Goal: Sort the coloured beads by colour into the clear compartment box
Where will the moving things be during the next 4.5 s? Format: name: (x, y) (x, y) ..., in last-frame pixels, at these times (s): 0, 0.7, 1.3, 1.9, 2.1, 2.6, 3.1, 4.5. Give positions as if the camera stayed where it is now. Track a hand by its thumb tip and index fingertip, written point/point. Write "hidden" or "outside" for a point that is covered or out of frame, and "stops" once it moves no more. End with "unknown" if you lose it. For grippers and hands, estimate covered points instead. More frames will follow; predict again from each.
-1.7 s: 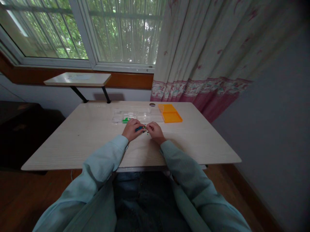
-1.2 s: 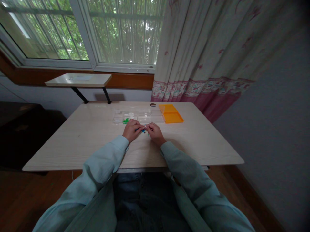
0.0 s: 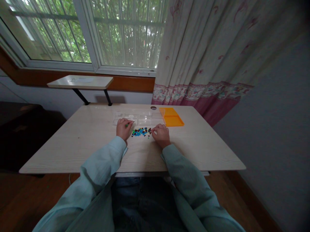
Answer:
left hand: (133, 122)/(133, 122) (133, 122)/(133, 122) (132, 122)/(133, 122) (126, 120)/(126, 120) (125, 120)/(126, 120) (134, 124)/(135, 122) (145, 131)/(147, 127) (133, 122)/(133, 122)
right hand: (152, 131)/(152, 132) (151, 132)/(151, 132) (152, 131)/(151, 131) (151, 130)/(150, 130) (151, 130)/(150, 130) (150, 129)/(150, 129) (147, 129)/(146, 130) unknown

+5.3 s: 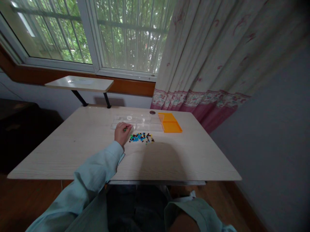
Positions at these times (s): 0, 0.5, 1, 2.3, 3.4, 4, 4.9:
left hand: (132, 126)/(132, 127) (131, 125)/(131, 126) (132, 126)/(132, 127) (132, 126)/(132, 127) (126, 125)/(127, 124) (125, 124)/(126, 122) (138, 133)/(140, 130)

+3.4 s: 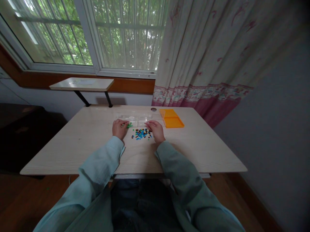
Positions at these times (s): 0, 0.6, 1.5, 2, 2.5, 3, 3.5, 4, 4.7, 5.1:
left hand: (128, 122)/(128, 121) (127, 121)/(128, 119) (140, 129)/(141, 126) (141, 130)/(140, 127) (138, 127)/(138, 126) (133, 123)/(132, 123) stops
right hand: (148, 123)/(148, 122) (146, 124)/(148, 124) (144, 126)/(145, 127) (142, 127)/(143, 129) (144, 125)/(144, 127) (144, 130)/(143, 130) stops

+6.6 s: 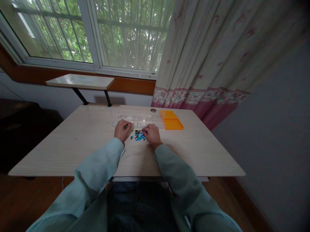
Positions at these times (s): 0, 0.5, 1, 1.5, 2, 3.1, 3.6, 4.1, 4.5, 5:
left hand: (132, 124)/(132, 124) (127, 122)/(127, 123) (126, 123)/(126, 122) (133, 125)/(134, 122) (142, 130)/(143, 126) (129, 122)/(131, 121) stops
right hand: (143, 132)/(142, 131) (143, 131)/(143, 132) (149, 126)/(147, 126) (147, 126)/(147, 126) (143, 128)/(142, 129) (141, 139)/(139, 137) (141, 137)/(141, 136) (143, 133)/(143, 134) (143, 136)/(144, 135) (144, 133)/(144, 133)

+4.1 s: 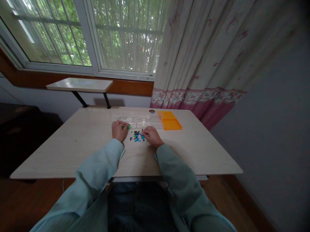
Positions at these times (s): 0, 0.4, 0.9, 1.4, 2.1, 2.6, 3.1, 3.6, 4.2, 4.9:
left hand: (128, 124)/(128, 125) (127, 124)/(127, 124) (127, 124)/(127, 123) (128, 124)/(129, 122) (139, 132)/(140, 131) (138, 131)/(138, 130) (128, 123)/(129, 125) (128, 124)/(128, 125) (125, 123)/(127, 122) (140, 133)/(140, 130)
right hand: (142, 134)/(141, 134) (142, 137)/(143, 136) (143, 133)/(143, 133) (142, 131)/(142, 132) (141, 130)/(141, 132) (140, 131)/(138, 131) (138, 139)/(137, 137) (139, 135)/(139, 135) (142, 131)/(142, 132) (141, 130)/(141, 131)

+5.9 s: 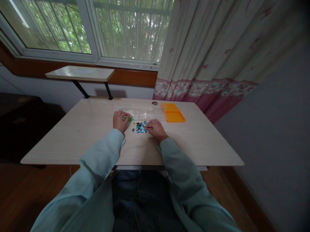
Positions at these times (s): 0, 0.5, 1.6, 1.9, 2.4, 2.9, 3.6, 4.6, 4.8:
left hand: (130, 115)/(129, 116) (130, 116)/(130, 116) (131, 116)/(132, 114) (143, 125)/(144, 122) (143, 124)/(144, 123) (133, 116)/(134, 115) (128, 114)/(129, 113) (129, 115)/(131, 113) (139, 121)/(140, 118)
right hand: (146, 128)/(145, 128) (146, 128)/(145, 129) (146, 123)/(146, 124) (144, 122)/(144, 124) (144, 122)/(143, 125) (142, 126)/(141, 125) (138, 128)/(138, 128) (145, 120)/(145, 121) (145, 120)/(145, 122)

